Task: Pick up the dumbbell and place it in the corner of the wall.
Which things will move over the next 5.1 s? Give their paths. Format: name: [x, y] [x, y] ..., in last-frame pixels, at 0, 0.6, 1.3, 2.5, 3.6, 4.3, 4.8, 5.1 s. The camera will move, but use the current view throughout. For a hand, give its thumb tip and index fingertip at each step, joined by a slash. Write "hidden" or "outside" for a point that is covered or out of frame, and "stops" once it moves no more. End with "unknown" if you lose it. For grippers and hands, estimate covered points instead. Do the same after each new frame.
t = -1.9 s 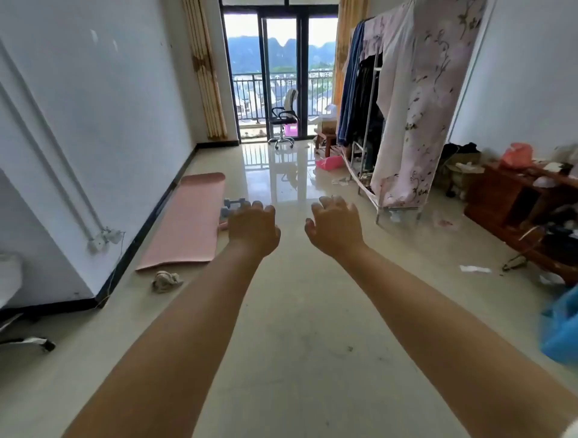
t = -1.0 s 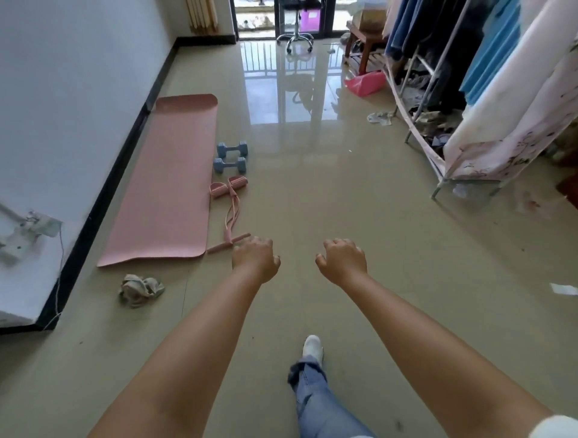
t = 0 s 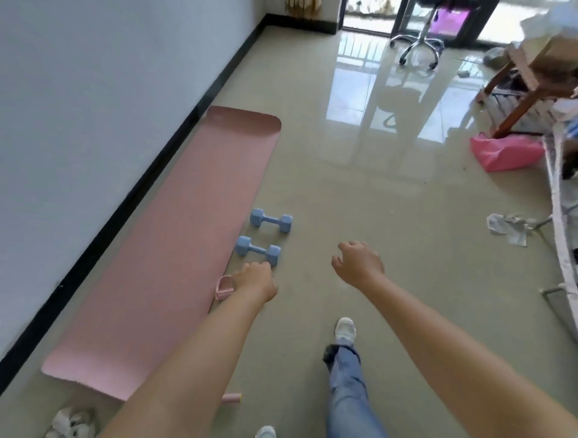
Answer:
light blue dumbbell: [258, 250] [258, 250] [255, 248] [275, 159] [302, 18] outside outside outside
light blue dumbbell: [272, 220] [272, 220] [267, 217] [308, 147] [345, 8] outside outside outside
left hand: [270, 277]/[263, 270] [260, 205]/[257, 212] [255, 237]/[252, 247] [276, 149]/[271, 148] [306, 7]/[299, 9] outside outside outside
right hand: [335, 253]/[340, 247] [286, 174]/[286, 176] [270, 216]/[272, 216] [302, 144]/[306, 144] [340, 9]/[343, 3] outside outside outside

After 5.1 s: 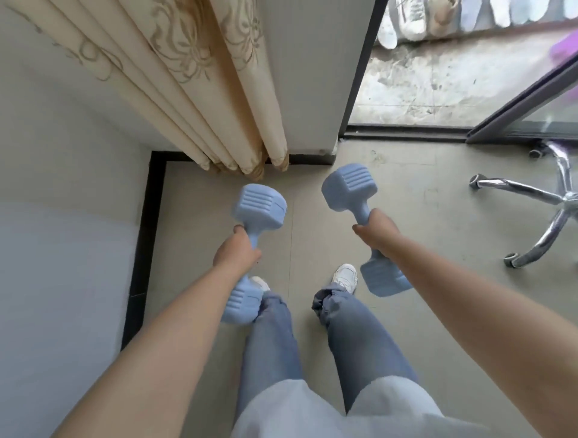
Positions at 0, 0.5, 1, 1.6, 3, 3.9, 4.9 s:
light blue dumbbell: [247, 253] [266, 215] [268, 211] [265, 214] [301, 196] [299, 196] [288, 199]
light blue dumbbell: [368, 229] [317, 203] [307, 187] [295, 177] stops
left hand: [251, 249]/[241, 237] [268, 215]/[265, 209] [271, 214]/[273, 207] [270, 214]/[273, 208] [302, 197]/[304, 193] [288, 203]/[293, 188] [223, 220]/[212, 210]
right hand: [355, 224]/[365, 223] [320, 205]/[323, 203] [310, 186]/[312, 179] [300, 176]/[296, 169] [324, 195]/[328, 185] [316, 189]/[321, 185] [261, 211]/[268, 192]

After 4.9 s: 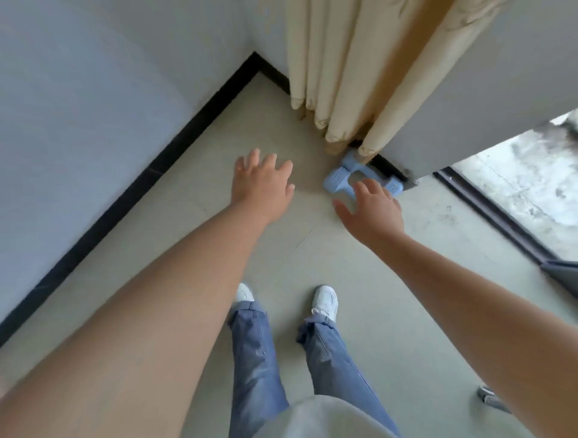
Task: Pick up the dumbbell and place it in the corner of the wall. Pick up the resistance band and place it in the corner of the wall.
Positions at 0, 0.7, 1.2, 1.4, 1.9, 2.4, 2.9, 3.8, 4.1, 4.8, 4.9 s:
left hand: [290, 181]/[284, 160] outside outside outside outside outside outside outside outside unknown
right hand: [334, 200]/[351, 184] outside outside outside outside outside outside outside outside outside outside

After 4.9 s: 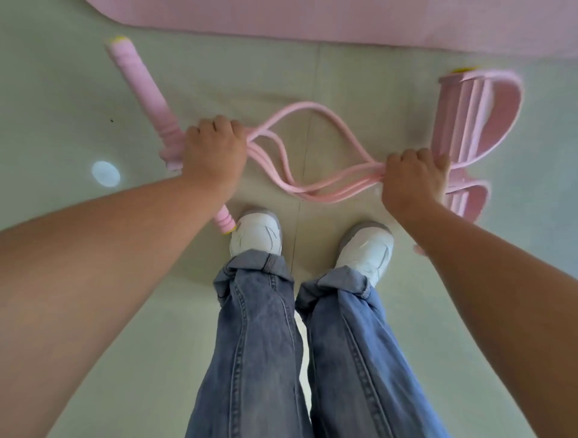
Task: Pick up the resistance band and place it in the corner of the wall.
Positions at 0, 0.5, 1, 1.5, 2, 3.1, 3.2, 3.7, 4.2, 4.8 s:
pink pedal resistance band: [309, 167] outside hidden hidden hidden hidden hidden hidden hidden hidden
right hand: [400, 171]/[399, 160] outside unknown

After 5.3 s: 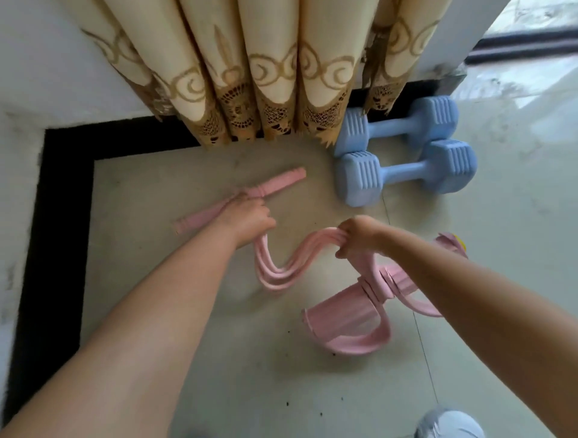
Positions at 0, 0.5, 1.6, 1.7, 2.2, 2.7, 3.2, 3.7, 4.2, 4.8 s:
pink pedal resistance band: [300, 258] [300, 266] [292, 225] [294, 221] [291, 210] [293, 211] [299, 209] [290, 211] stops
left hand: [263, 229]/[270, 227] [252, 215]/[239, 193] [265, 191]/[264, 178] [268, 187]/[262, 174] [265, 211]/[251, 194] [287, 235]/[266, 203] [269, 219]/[263, 207] [235, 166]/[239, 149] unknown
right hand: [334, 254]/[337, 240] [358, 281]/[370, 269] [321, 217]/[334, 220] [315, 202]/[332, 204] [319, 182]/[320, 182] [318, 216]/[320, 202] [340, 214]/[339, 200] [342, 162]/[332, 135] unknown

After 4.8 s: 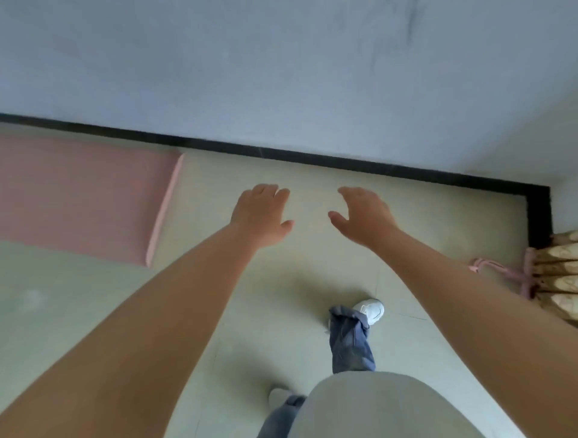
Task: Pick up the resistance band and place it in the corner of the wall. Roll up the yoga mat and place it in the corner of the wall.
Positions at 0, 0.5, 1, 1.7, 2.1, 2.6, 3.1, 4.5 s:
pink yoga mat: [72, 199] [72, 199] [72, 199] [72, 199] [72, 199] [72, 199] [71, 205] [90, 212]
left hand: [293, 218]/[285, 188] outside outside outside outside outside [86, 239]/[94, 230] [111, 219]/[118, 216]
right hand: [330, 211]/[339, 187] outside/[6, 351] outside outside outside [9, 247]/[31, 246] [109, 250]/[122, 246] [111, 231]/[115, 226]

